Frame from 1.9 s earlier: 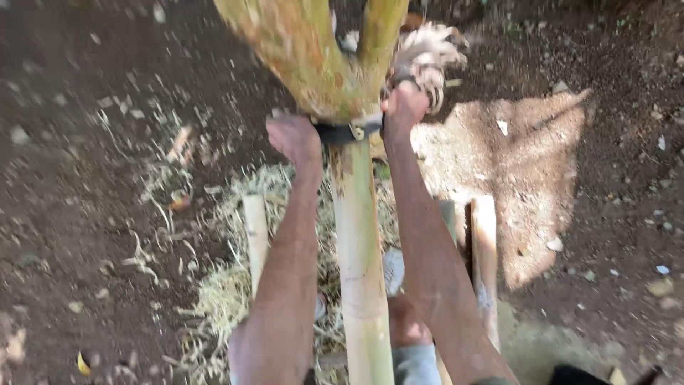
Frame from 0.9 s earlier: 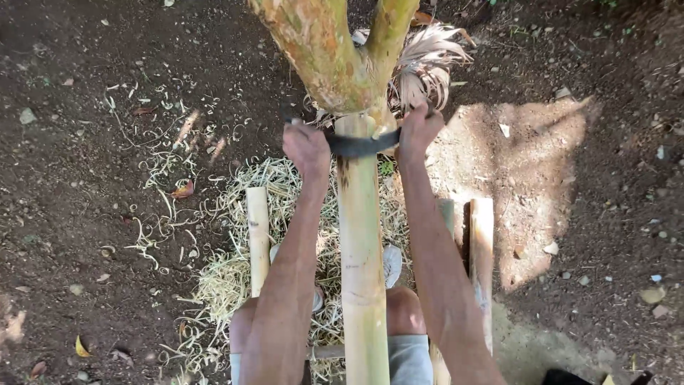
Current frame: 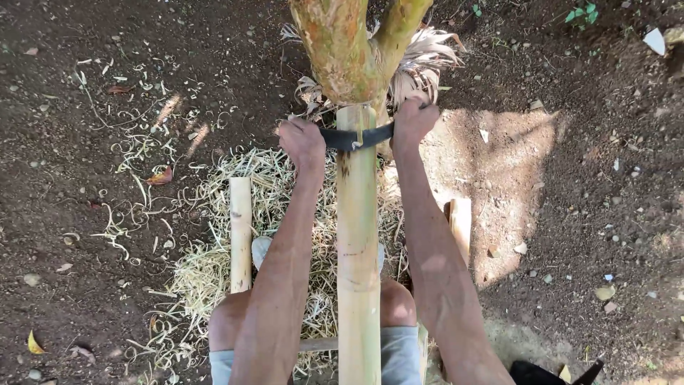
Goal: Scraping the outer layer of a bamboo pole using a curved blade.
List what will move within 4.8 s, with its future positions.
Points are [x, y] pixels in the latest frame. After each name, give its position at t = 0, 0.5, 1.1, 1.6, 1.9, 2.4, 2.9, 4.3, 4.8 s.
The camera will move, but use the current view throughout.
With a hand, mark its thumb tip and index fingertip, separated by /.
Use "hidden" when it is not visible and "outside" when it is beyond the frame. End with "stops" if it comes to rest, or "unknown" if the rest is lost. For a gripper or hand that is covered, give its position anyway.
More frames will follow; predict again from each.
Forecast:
curved blade with handle: [361, 139] [360, 126] [357, 169] [361, 181] [359, 153] [357, 131] [358, 168] [369, 238] [364, 189]
left hand: [294, 114]/[306, 131] [292, 99]/[306, 116] [295, 151]/[310, 162] [302, 165]/[316, 175] [298, 135]/[312, 149] [296, 110]/[309, 123] [299, 150]/[314, 159] [307, 258]/[319, 263] [302, 169]/[317, 180]
right hand: [419, 98]/[423, 104] [414, 87]/[416, 88] [413, 126]/[417, 123] [421, 129]/[422, 132] [418, 101]/[418, 103] [415, 92]/[422, 91] [414, 125]/[411, 122] [427, 205]/[426, 202] [423, 143]/[427, 147]

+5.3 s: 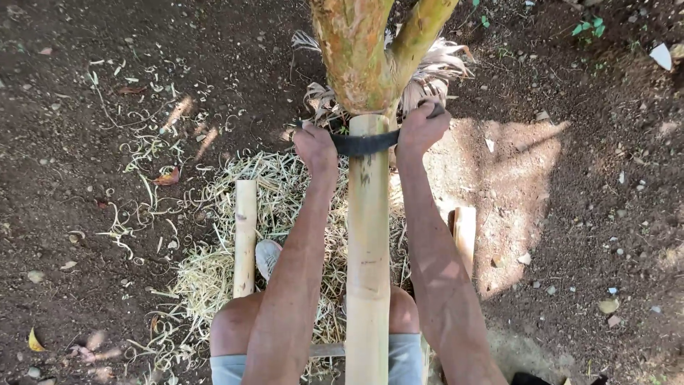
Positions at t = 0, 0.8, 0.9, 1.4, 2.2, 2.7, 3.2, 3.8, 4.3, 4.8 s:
curved blade with handle: [370, 143] [385, 182] [387, 170] [383, 113] [382, 181] [386, 136] [382, 145] [381, 183] [376, 142] [375, 138]
left hand: [310, 121]/[322, 137] [320, 153]/[332, 168] [320, 143]/[333, 159] [318, 87]/[329, 105] [316, 153]/[329, 169] [319, 112]/[335, 130] [319, 106]/[328, 122] [323, 154]/[331, 172] [318, 113]/[331, 130] [313, 109]/[328, 122]
right hand: [430, 105]/[431, 105] [450, 141]/[450, 140] [450, 127]/[452, 127] [438, 75]/[442, 81] [441, 143]/[441, 142] [443, 97]/[441, 95] [428, 111]/[425, 114] [435, 159]/[423, 158] [429, 116]/[424, 117] [424, 109]/[416, 112]

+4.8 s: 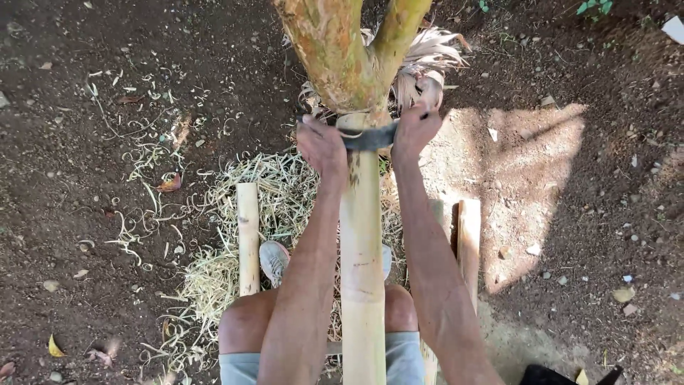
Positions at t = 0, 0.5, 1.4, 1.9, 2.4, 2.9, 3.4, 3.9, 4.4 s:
thick scraped bamboo pole: [361, 255] [361, 255] [361, 255] [361, 255] [361, 255] [361, 255] [373, 267] [370, 285] [379, 305]
curved blade with handle: [372, 139] [371, 157] [373, 188] [374, 135] [380, 164] [423, 239] [421, 247] [424, 240] [459, 294]
left hand: [305, 114]/[322, 126] [307, 137]/[323, 154] [307, 165]/[323, 180] [310, 111]/[322, 129] [314, 137]/[329, 149] [391, 169]/[356, 132] [401, 188]/[399, 185] [402, 322]/[367, 284] outside
right hand: [420, 106]/[413, 110] [421, 120]/[412, 124] [421, 151]/[409, 161] [422, 101]/[417, 115] [437, 125]/[428, 127] [446, 250]/[442, 245] [430, 248]/[428, 243] [436, 245]/[434, 244] [471, 286]/[451, 280]

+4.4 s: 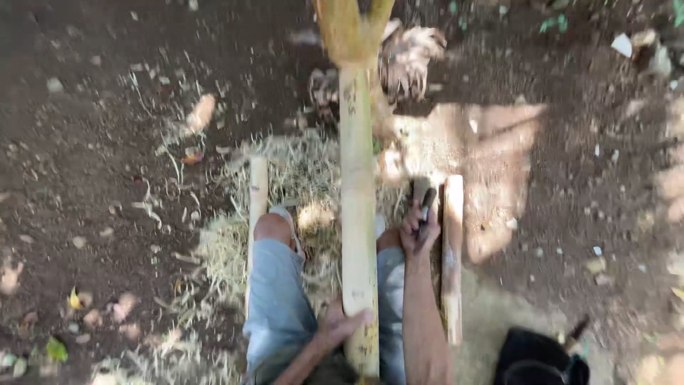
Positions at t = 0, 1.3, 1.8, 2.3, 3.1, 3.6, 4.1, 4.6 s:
thick scraped bamboo pole: [359, 225] [373, 215] [371, 218] [387, 190] [361, 170] [354, 168] [338, 144] [315, 140]
curved blade with handle: [424, 214] [427, 209] [426, 211] [431, 229] [432, 224] [432, 222] [426, 217] [422, 207]
left hand: [369, 320]/[363, 290] [379, 240]/[378, 230] [390, 286]/[385, 255] [408, 282]/[413, 238] [383, 241]/[337, 196] [361, 258]/[351, 186] [320, 216]/[339, 158] [293, 199]/[335, 139]
right hand: [434, 208]/[417, 201] [435, 204]/[421, 201] [432, 205]/[419, 204] [420, 249]/[431, 229] [440, 218]/[423, 214] [440, 214]/[424, 213] [436, 209]/[420, 206] [431, 202]/[415, 201]

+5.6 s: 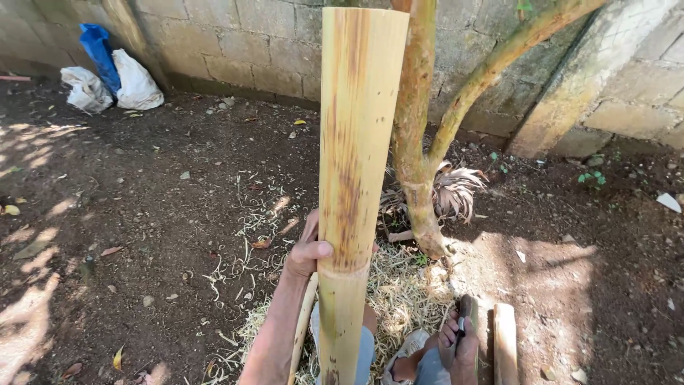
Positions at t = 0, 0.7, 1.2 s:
thick scraped bamboo pole: [349, 214] [341, 210] [331, 208]
left hand: [330, 249]/[366, 209] [336, 255]/[347, 203] [320, 244]/[332, 193]

